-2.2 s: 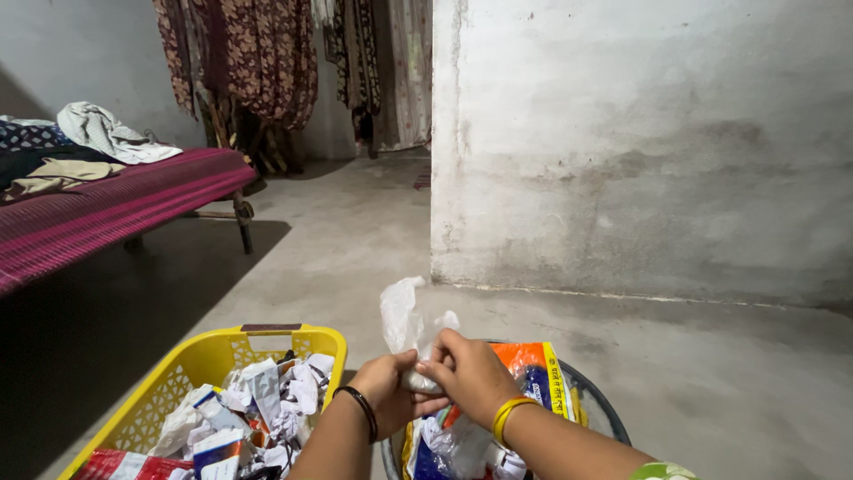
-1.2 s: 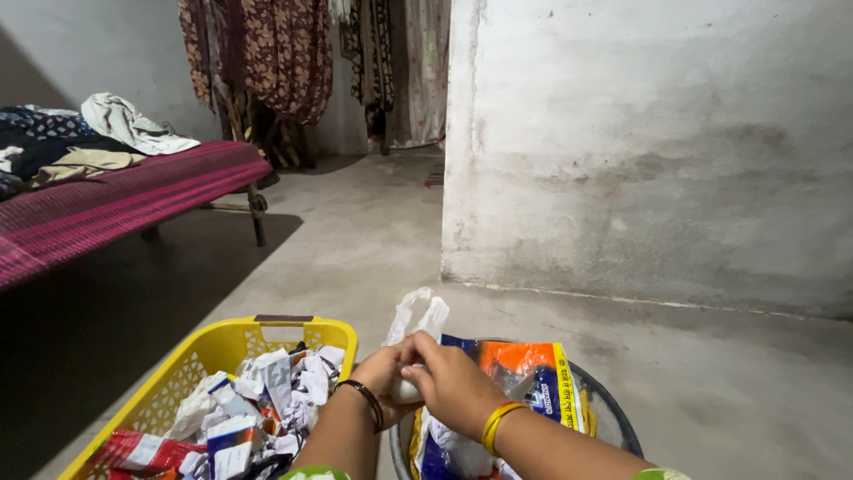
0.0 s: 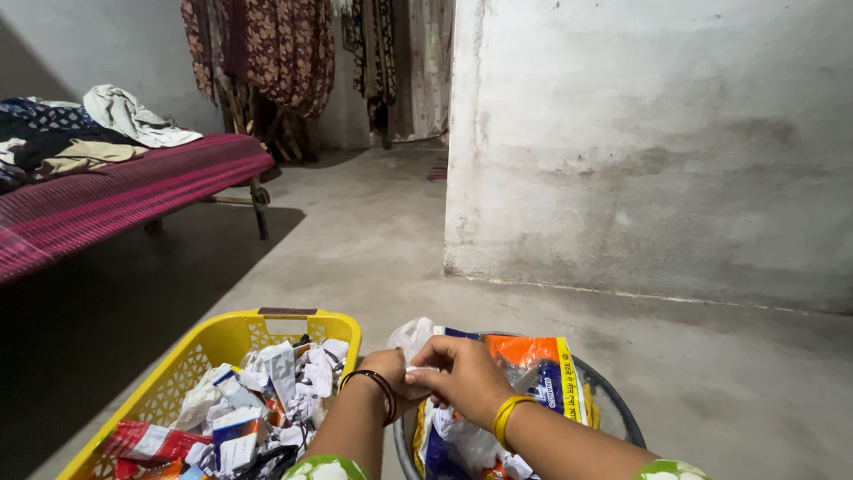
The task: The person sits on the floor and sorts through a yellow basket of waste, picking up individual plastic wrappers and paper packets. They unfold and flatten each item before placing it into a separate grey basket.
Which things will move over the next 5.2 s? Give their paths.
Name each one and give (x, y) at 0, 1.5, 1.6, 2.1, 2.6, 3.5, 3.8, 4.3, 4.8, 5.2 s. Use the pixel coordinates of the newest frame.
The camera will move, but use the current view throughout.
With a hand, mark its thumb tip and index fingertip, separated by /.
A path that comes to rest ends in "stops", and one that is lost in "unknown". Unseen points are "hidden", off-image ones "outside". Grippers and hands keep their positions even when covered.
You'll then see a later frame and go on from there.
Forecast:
thin white plastic bag: (413, 344) (421, 334) (421, 329) (429, 327) (443, 354) (428, 360) (449, 354) (435, 335) (464, 336) (475, 326)
left hand: (409, 358)/(420, 361) (410, 333)/(425, 324) (403, 348)/(416, 335) (419, 341)/(436, 341) (435, 356)/(452, 368) (420, 344)/(417, 364) (437, 362)/(439, 365) (425, 335)/(426, 335) (450, 352)/(458, 344) (455, 347)/(466, 335)
right hand: (412, 376)/(419, 373) (423, 355)/(434, 351) (419, 355)/(429, 344) (436, 354)/(437, 337) (457, 353)/(453, 351) (437, 358)/(426, 359) (456, 357)/(456, 343) (443, 331)/(460, 327) (432, 332)/(442, 337) (448, 311)/(438, 312)

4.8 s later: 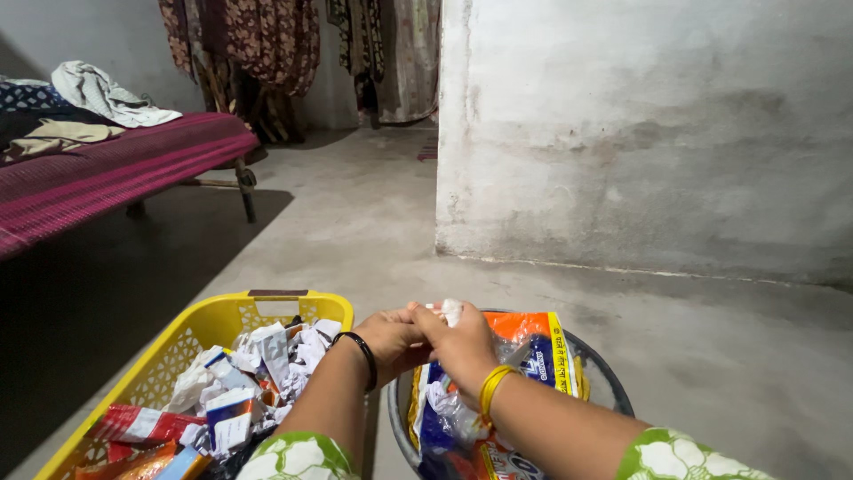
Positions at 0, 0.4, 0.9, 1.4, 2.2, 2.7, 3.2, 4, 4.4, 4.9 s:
thin white plastic bag: (450, 312) (460, 301) (500, 320) hidden hidden hidden hidden hidden hidden hidden
left hand: (436, 329)/(444, 321) (441, 324)/(452, 311) (401, 348)/(409, 352) (407, 352)/(410, 359) (365, 356)/(364, 351) (333, 386)/(334, 371) (268, 421)/(273, 398) (288, 419)/(282, 396) (292, 443)/(280, 409) (286, 442)/(284, 420)
right hand: (416, 309)/(428, 315) (433, 287)/(423, 289) (472, 315)/(482, 341) (487, 287)/(516, 340) (527, 375)/(539, 352) (473, 393)/(483, 379) (387, 396)/(394, 385) (379, 429)/(388, 416) (397, 435)/(402, 408) (428, 457)/(434, 434)

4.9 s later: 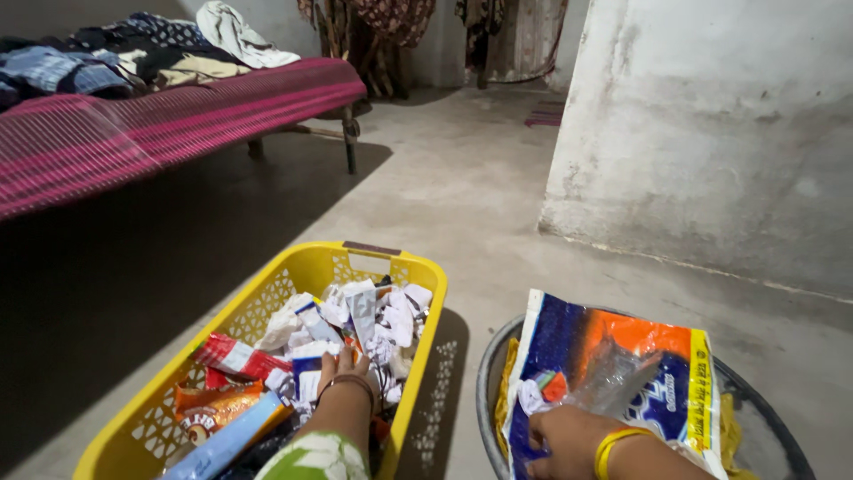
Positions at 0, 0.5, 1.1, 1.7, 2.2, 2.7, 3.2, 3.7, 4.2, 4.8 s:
creased white paper sheet: hidden hidden hidden hidden (608, 363) (585, 361) (586, 356) (573, 370) (577, 383) (581, 381)
left hand: (370, 405)/(370, 381) (387, 418)/(380, 380) (366, 348)/(351, 337) (586, 356)/(559, 358) (591, 366)/(567, 364) (574, 367)/(569, 371) (566, 362)/(555, 367) (567, 376)/(558, 377) (558, 392)/(564, 393) (581, 417)/(542, 414)
right hand: (535, 476)/(541, 447) (550, 475)/(558, 446) (566, 443)/(571, 420) (578, 379)/(571, 336) (602, 372)/(610, 352) (575, 365)/(567, 364) (589, 355)/(612, 357) (577, 344)/(576, 360) (595, 354)/(592, 374) (578, 342)/(584, 357)

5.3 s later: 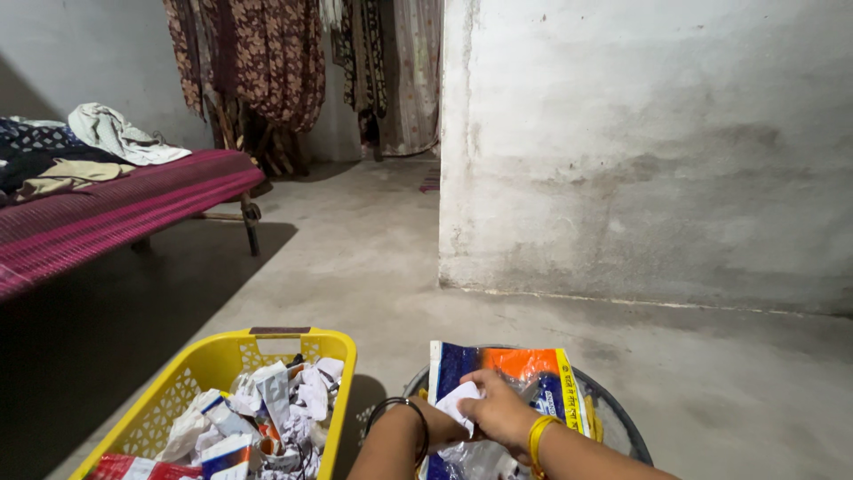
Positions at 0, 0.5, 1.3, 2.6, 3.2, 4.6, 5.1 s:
creased white paper sheet: (458, 405) (460, 389) (457, 389) (447, 402) (449, 405) (459, 389) (455, 379)
left hand: (473, 440)/(446, 437) (450, 400)/(441, 398) (461, 397)/(444, 391) (426, 374)/(399, 391) (436, 351)/(416, 393) (439, 384)/(417, 399) (400, 365)/(397, 376)
right hand: (459, 403)/(460, 383) (453, 398)/(461, 382) (461, 379)/(458, 388) (468, 373)/(464, 376) (466, 374)/(464, 377) (493, 358)/(487, 357) (501, 354)/(503, 348)

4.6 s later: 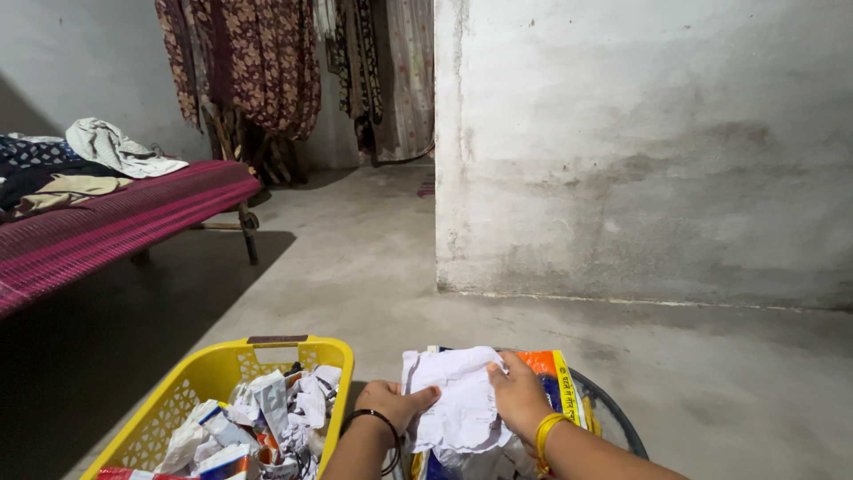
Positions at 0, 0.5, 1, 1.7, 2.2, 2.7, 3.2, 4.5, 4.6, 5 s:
creased white paper sheet: (454, 399) (452, 389) (453, 388) (452, 400) (445, 408) (450, 412) (464, 407) (460, 410) (459, 410) (455, 416)
left hand: (434, 395)/(413, 411) (396, 376)/(394, 387) (433, 377)/(421, 386) (388, 387)/(378, 399) (411, 375)/(376, 402) (380, 379)/(369, 396) (414, 376)/(409, 403) (391, 394)/(391, 383) (397, 391)/(398, 380) (395, 390)/(406, 375)
right hand: (488, 366)/(483, 365) (496, 361)/(498, 355) (501, 358)/(500, 358) (502, 368)/(506, 358) (490, 374)/(494, 366) (505, 380)/(506, 372) (519, 362)/(516, 363) (505, 380)/(497, 369) (506, 381)/(496, 370) (509, 393)/(499, 383)

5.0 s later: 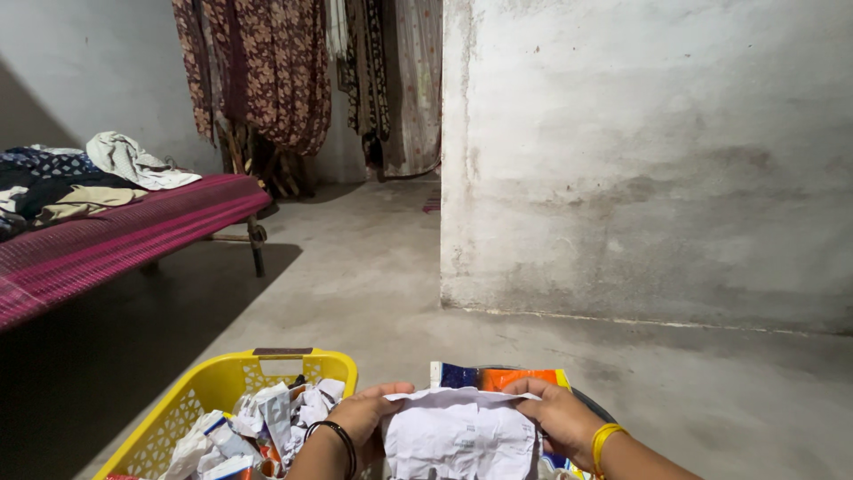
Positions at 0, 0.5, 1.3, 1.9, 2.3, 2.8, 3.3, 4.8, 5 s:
creased white paper sheet: (460, 432) (467, 425) (459, 411) (464, 413) (463, 413) (458, 399) (454, 394) (411, 408) (422, 407)
left hand: (400, 403)/(412, 388) (395, 382)/(415, 398) (404, 404)/(405, 397) (393, 414)/(398, 408) (404, 406)/(404, 393) (397, 406)/(397, 396) (388, 404)/(388, 385) (333, 385)/(355, 369) (348, 381)/(364, 371)
right hand: (514, 410)/(504, 399) (516, 382)/(503, 394) (506, 391)/(504, 388) (510, 381)/(494, 394) (510, 398)/(503, 387) (509, 390)/(509, 378) (515, 395)/(503, 388) (464, 418)/(460, 419) (472, 419)/(468, 412)

